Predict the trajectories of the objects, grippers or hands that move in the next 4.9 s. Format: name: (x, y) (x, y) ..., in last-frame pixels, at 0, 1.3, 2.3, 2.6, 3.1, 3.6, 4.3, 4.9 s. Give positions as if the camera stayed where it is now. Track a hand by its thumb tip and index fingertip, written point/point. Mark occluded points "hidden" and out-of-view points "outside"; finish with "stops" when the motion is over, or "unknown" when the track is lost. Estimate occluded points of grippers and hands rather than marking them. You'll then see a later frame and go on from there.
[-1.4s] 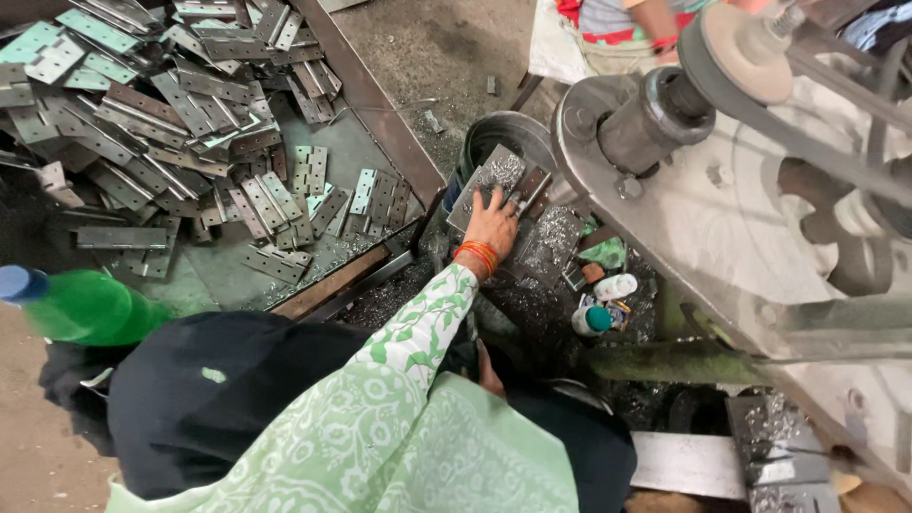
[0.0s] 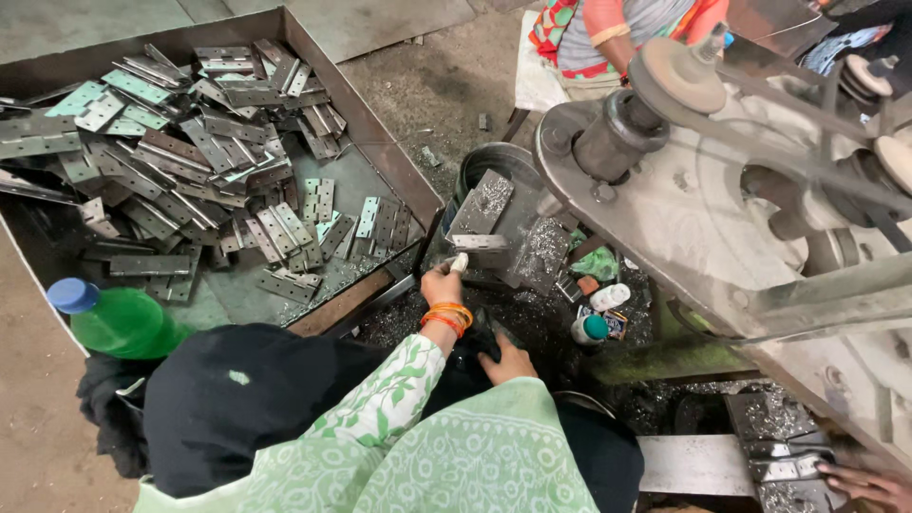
steel butt hinge: (479, 242) (503, 239) (513, 238) (512, 234) (512, 234) (516, 235) (518, 226) (521, 220)
black bent machine lever: (484, 331) (484, 323) (488, 332) (480, 352) (488, 333) (480, 351) (486, 337) (488, 347)
left hand: (460, 260)/(451, 260) (486, 286)/(488, 263) (501, 261)/(496, 258) stops
right hand: (481, 354)/(498, 329) (507, 299)/(508, 274) (484, 356)/(501, 325) (471, 378)/(493, 340) (485, 356)/(502, 329) (472, 374)/(495, 337) (484, 361)/(500, 331) (479, 367)/(500, 332)

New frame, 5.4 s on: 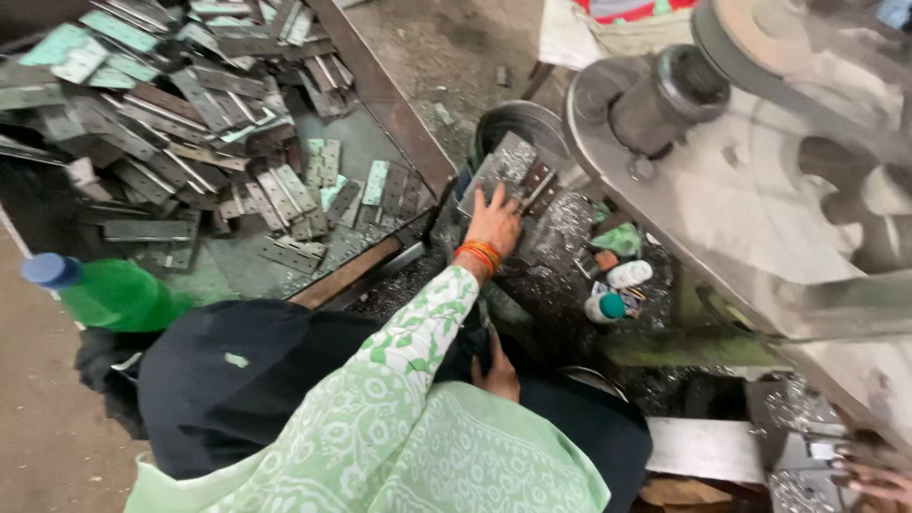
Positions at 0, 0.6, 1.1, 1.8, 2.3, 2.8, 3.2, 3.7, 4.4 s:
steel butt hinge: (537, 188) (545, 178) (545, 185) (545, 185) (545, 185) (545, 185) (545, 185) (543, 178) (549, 165)
steel butt hinge: hidden hidden hidden (282, 194) (392, 186) (527, 240) (519, 227) (518, 219) (526, 201)
black bent machine lever: (482, 335) (484, 336) (490, 310) (492, 306) (496, 308) (500, 323) (493, 325) (488, 336) (494, 321)
left hand: (513, 227)/(510, 219) (526, 216)/(525, 210) (402, 203)/(392, 177) (302, 208)/(267, 201) (400, 204)/(367, 180) (506, 263)/(511, 243) (506, 250)/(503, 241) (506, 247)/(507, 238) (514, 228)/(514, 221)
right hand: (474, 361)/(495, 331) (469, 362)/(491, 333) (497, 339)/(514, 310) (503, 339)/(518, 306) (500, 339)/(514, 311) (498, 348)/(512, 317) (488, 352)/(505, 319) (481, 364)/(503, 324) (487, 354)/(506, 322)

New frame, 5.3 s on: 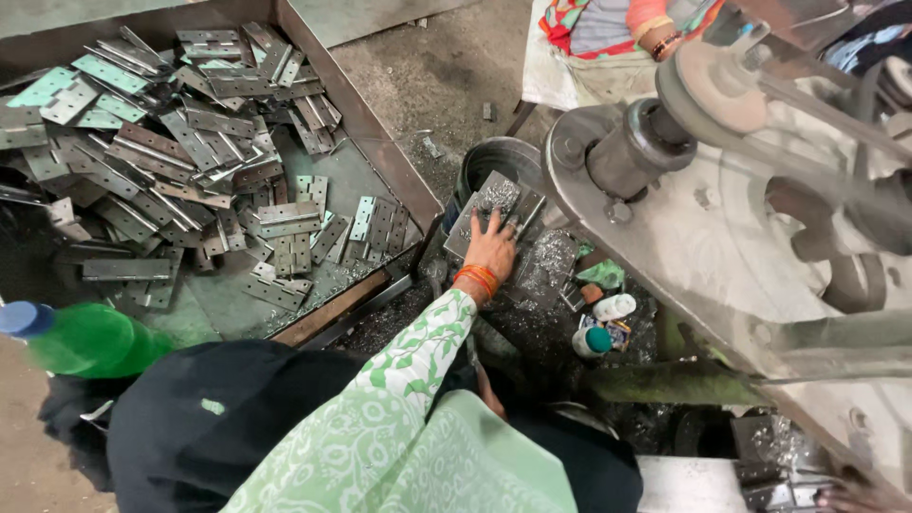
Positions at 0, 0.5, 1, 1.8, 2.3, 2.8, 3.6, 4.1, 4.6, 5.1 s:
steel butt hinge: (524, 214) (521, 244) (513, 279) (485, 289) (542, 278) (515, 273) (526, 261) stops
black bent machine lever: (469, 363) (492, 356) (494, 360) (509, 337) hidden hidden (501, 362) (497, 366) (493, 370) (500, 362)
left hand: (512, 250)/(510, 243) (504, 279)/(506, 263) (494, 311)/(490, 302) (461, 290)/(453, 290) (508, 278)/(501, 261) (498, 305)/(501, 287) (510, 294)/(509, 283) (502, 292)/(507, 275) (505, 279)/(507, 267) (510, 282)/(512, 268)
right hand: (469, 395)/(488, 365) (486, 384)/(503, 354) (491, 382)/(507, 353) (506, 353)/(522, 331) (568, 302)/(583, 287) (505, 334)/(519, 301) (498, 391)/(519, 357) (483, 385)/(505, 358) (492, 403)/(513, 362) (494, 392)/(513, 355)

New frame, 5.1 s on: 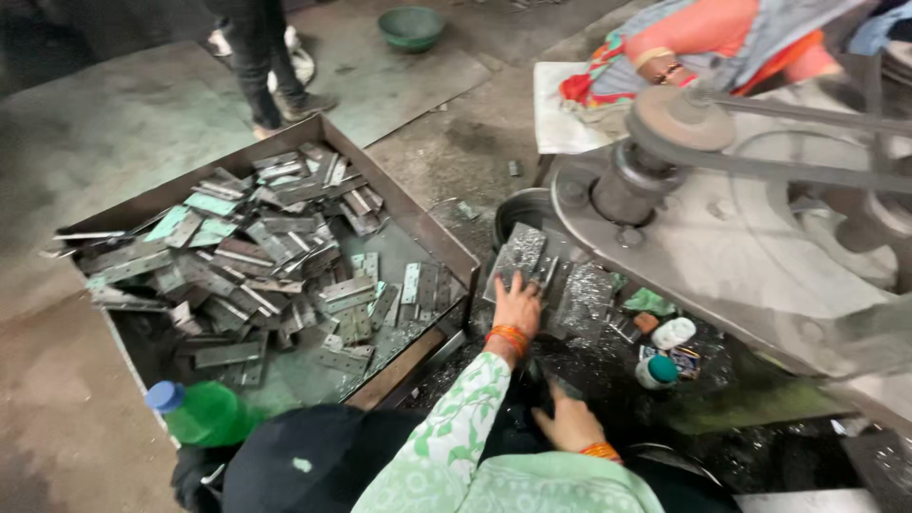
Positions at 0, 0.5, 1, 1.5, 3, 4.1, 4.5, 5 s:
steel butt hinge: (547, 278) (546, 271) (536, 266) (537, 262) (538, 257) (538, 243) stops
black bent machine lever: (539, 385) (529, 398) (523, 376) (524, 385) (528, 386) (522, 388) (511, 403) (511, 376)
left hand: (535, 305)/(536, 292) (535, 294)/(534, 286) (524, 293)/(524, 285) (525, 292)/(524, 285) (527, 287)/(526, 282) (530, 277)/(528, 268) (533, 274)/(532, 268) (448, 276)/(451, 257)
right hand: (536, 414)/(552, 376) (525, 432)/(542, 386) (521, 403)/(538, 370) (520, 419)/(539, 377) (524, 412)/(540, 382) (518, 418)/(535, 376) (504, 423)/(521, 388) (516, 399)/(528, 365)

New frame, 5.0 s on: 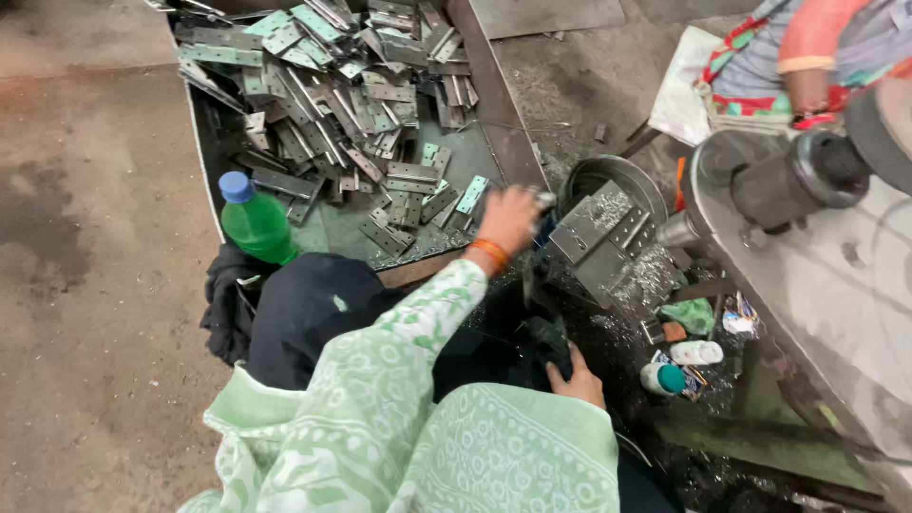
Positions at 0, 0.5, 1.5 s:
steel butt hinge: (405, 209) (401, 196) (620, 261)
left hand: (530, 220)/(541, 203) (417, 217)/(400, 200) (594, 303)/(607, 284)

